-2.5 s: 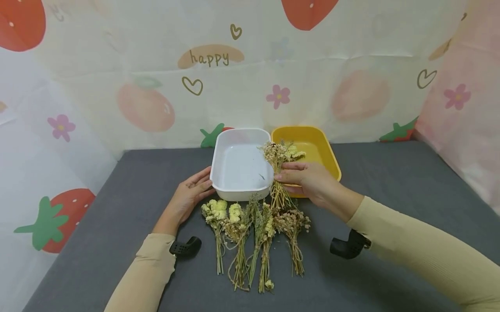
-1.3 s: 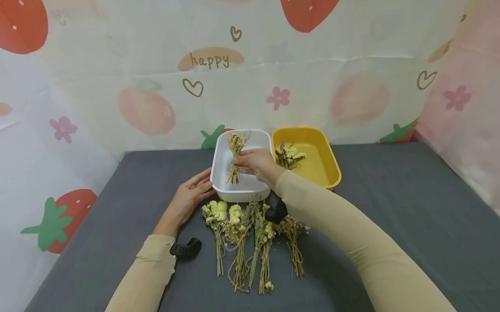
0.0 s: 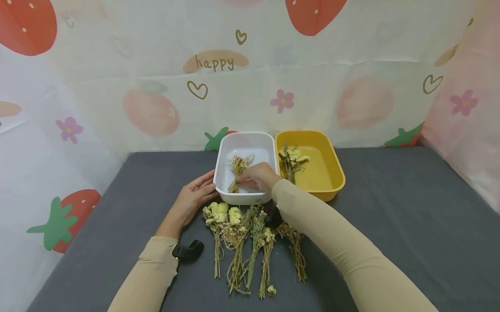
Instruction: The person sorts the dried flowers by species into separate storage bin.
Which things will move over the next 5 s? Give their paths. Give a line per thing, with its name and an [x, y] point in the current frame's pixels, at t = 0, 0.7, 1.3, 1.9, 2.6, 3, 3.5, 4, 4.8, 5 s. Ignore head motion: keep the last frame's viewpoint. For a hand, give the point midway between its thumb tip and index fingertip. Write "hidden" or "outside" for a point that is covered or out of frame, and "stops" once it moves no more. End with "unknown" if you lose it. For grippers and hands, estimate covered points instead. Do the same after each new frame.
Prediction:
full white dried flower bunch with red bud: [295, 243] [295, 243] [295, 243] [295, 243] [295, 243] [295, 243] [296, 239] [295, 235] [303, 237] [306, 236]
right hand: [238, 175] [246, 165] [271, 187] [289, 209] [296, 224] [300, 230] [293, 234] [292, 230] [299, 234] [303, 234]

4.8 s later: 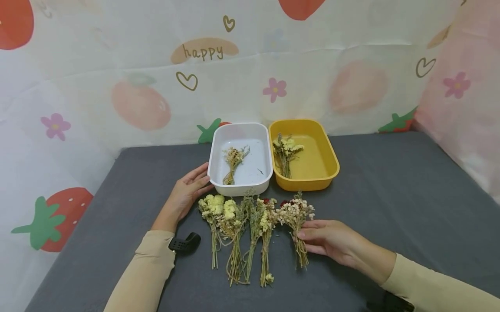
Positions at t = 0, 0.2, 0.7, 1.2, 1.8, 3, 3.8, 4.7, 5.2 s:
full white dried flower bunch with red bud: [297, 227] [300, 226] [300, 224] [278, 197] [260, 162] [233, 155] [231, 164] stops
right hand: [294, 224] [298, 224] [299, 220] [278, 195] [262, 162] [231, 157] [228, 168] [241, 160] [254, 189]

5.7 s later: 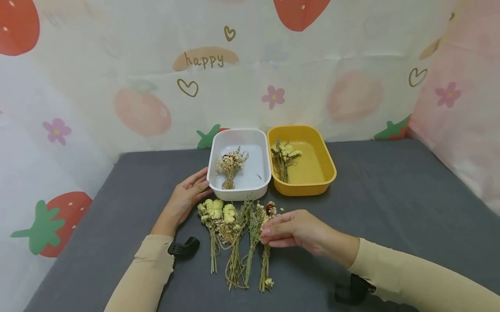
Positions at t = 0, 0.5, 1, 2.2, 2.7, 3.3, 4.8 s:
green and yellow dried flower bunch: [254, 235] [254, 235] [254, 235] [260, 240] [275, 234] [292, 235] [296, 241]
right hand: [260, 226] [257, 236] [250, 240] [259, 246] [273, 237] [287, 237] [292, 243]

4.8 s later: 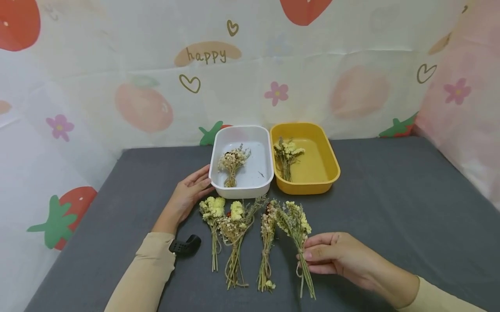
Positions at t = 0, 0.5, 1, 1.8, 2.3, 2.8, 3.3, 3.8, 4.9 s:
green and yellow dried flower bunch: [298, 241] [307, 195] [308, 159] [300, 145] [290, 156] [293, 156] stops
right hand: [294, 243] [303, 203] [305, 169] [296, 153] [289, 160] [292, 161] [290, 157] [272, 192] [246, 228]

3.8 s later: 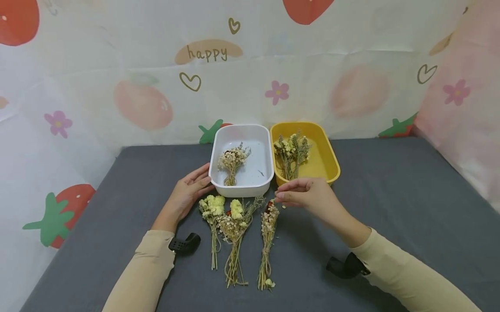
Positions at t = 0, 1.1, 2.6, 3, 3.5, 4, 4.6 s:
yellow dried flower bunch with lavender sprigs: [243, 220] [243, 220] [243, 219] [246, 217] [257, 203] [261, 191] [292, 163]
right hand: [273, 191] [247, 226] [238, 231] [241, 231] [247, 217] [258, 203] [287, 173]

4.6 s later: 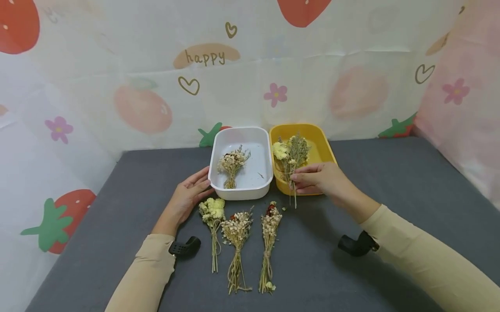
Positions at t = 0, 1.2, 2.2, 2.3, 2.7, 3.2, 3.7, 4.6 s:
right hand: [286, 175] [291, 162] [289, 177] [288, 185] [284, 210] [278, 225] [271, 233] [261, 234]

